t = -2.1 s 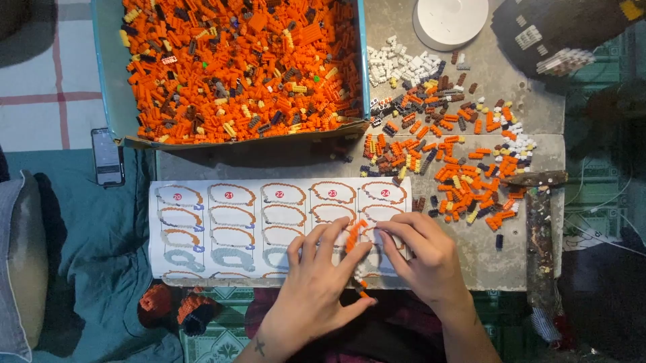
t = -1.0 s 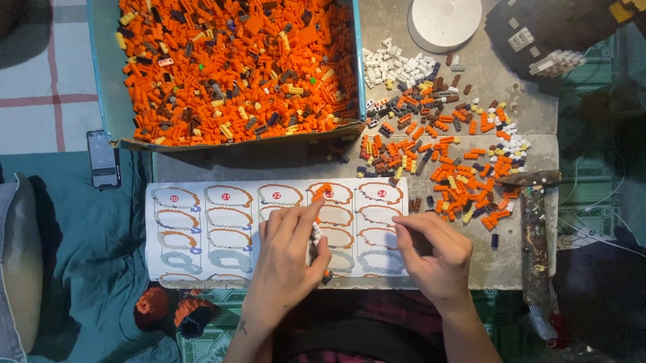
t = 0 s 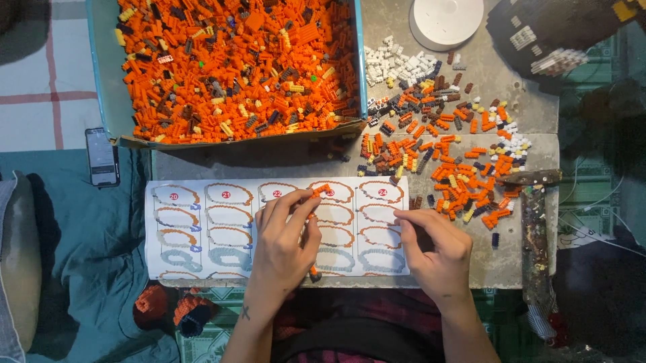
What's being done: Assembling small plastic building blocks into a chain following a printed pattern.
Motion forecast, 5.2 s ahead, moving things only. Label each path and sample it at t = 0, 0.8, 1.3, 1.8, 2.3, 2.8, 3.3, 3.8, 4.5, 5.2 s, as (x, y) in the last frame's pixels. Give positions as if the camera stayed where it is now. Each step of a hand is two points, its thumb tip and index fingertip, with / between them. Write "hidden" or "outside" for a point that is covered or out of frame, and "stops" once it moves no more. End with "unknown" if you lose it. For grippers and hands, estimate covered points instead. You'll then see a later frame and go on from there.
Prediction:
orange and white block chain: (312, 224) (311, 242) (320, 251) (320, 255) (323, 256) (338, 257) stops
left hand: (311, 220)/(317, 198) (323, 223)/(326, 214) (327, 230)/(337, 211) (331, 234)/(341, 221) (334, 239)/(341, 220) (346, 237)/(352, 222) (350, 239)/(357, 223) stops
right hand: (403, 221)/(398, 215) (399, 223)/(395, 216) (445, 191)/(450, 173) (438, 177)/(442, 168) (402, 226)/(404, 213) (381, 226)/(382, 215) (374, 229)/(373, 220) (374, 228)/(373, 222) (377, 226)/(372, 221) (373, 233)/(370, 221)

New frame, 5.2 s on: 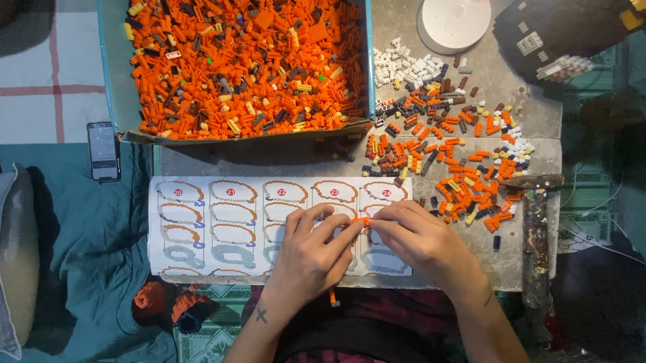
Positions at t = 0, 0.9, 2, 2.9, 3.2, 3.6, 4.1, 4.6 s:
orange and white block chain: (338, 258) (338, 259) (347, 269) (349, 272) (348, 273) (347, 274) (346, 272) (347, 268)
small orange block: hidden hidden (441, 158) (412, 237) (414, 240) (412, 248) (401, 239) hidden
left hand: (350, 242)/(359, 222) (352, 241)/(359, 223) (349, 240)/(355, 224) (349, 240)/(351, 232) (348, 239)/(350, 233) (350, 237)/(352, 228) (350, 238)/(353, 228) (343, 239)/(345, 225)
right hand: (374, 235)/(372, 223) (375, 235)/(371, 223) (442, 167)/(448, 154) (412, 251)/(415, 237) (414, 256)/(418, 244) (411, 259)/(416, 258) (403, 245)/(401, 235) (401, 243)/(399, 233)

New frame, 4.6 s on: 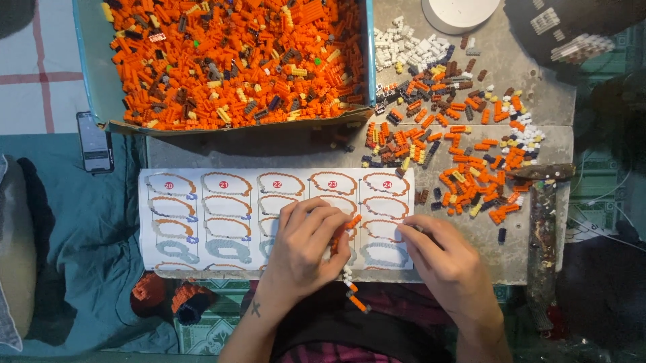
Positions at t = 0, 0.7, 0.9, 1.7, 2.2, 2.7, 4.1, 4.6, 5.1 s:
orange and white block chain: (348, 264) (348, 265) (344, 266) (342, 274) (346, 278) (347, 278) (351, 280) stops
left hand: (344, 233)/(346, 219) (344, 233)/(348, 227) (344, 229)/(349, 216) (351, 233)/(355, 226) (355, 236)/(358, 229) (353, 237)/(352, 233) (356, 240)/(357, 233) stops
right hand: (405, 238)/(403, 227) (401, 240)/(400, 228) (403, 237)/(401, 229) (399, 234)/(399, 228) (394, 233)/(392, 227) (377, 235)/(377, 229) (375, 234)/(371, 237) (374, 231)/(371, 225) (369, 236)/(372, 224)

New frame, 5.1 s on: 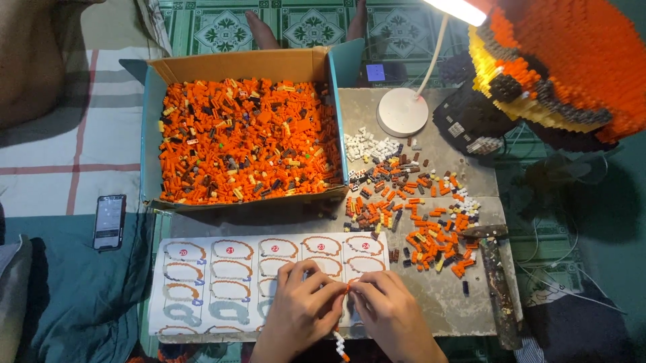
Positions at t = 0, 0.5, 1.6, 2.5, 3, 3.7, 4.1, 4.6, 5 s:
orange and white block chain: (339, 334) (338, 336) (337, 335) (337, 336) (337, 336) (334, 339) (325, 343) stops
right hand: (351, 296)/(353, 285) (375, 288)/(372, 273) (420, 244)/(417, 227) (452, 244)/(445, 225) (430, 272)/(424, 256) (413, 296)/(409, 279) (379, 309)/(377, 300) (378, 309)/(376, 299) (372, 309)/(372, 300)

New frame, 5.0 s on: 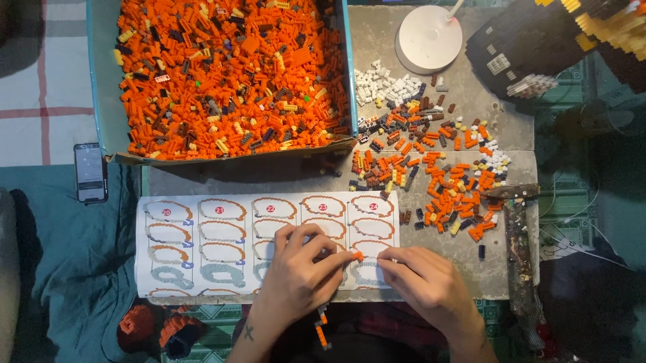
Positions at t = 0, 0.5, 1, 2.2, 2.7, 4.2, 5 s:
right hand: (380, 271)/(380, 262) (369, 268)/(371, 260) (367, 267)/(372, 263) (368, 268)/(369, 262) (449, 190)/(456, 173) (451, 193)/(451, 181) (423, 234)/(422, 219)

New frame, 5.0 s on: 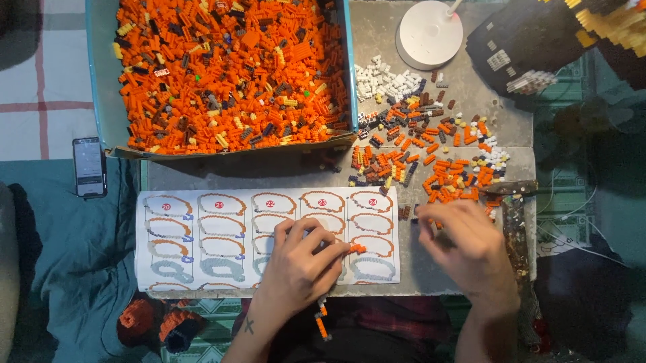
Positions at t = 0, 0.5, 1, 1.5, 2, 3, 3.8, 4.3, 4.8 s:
right hand: (422, 229)/(421, 215) (384, 258)/(383, 249) (384, 259)/(379, 248) (372, 265)/(371, 254) stops

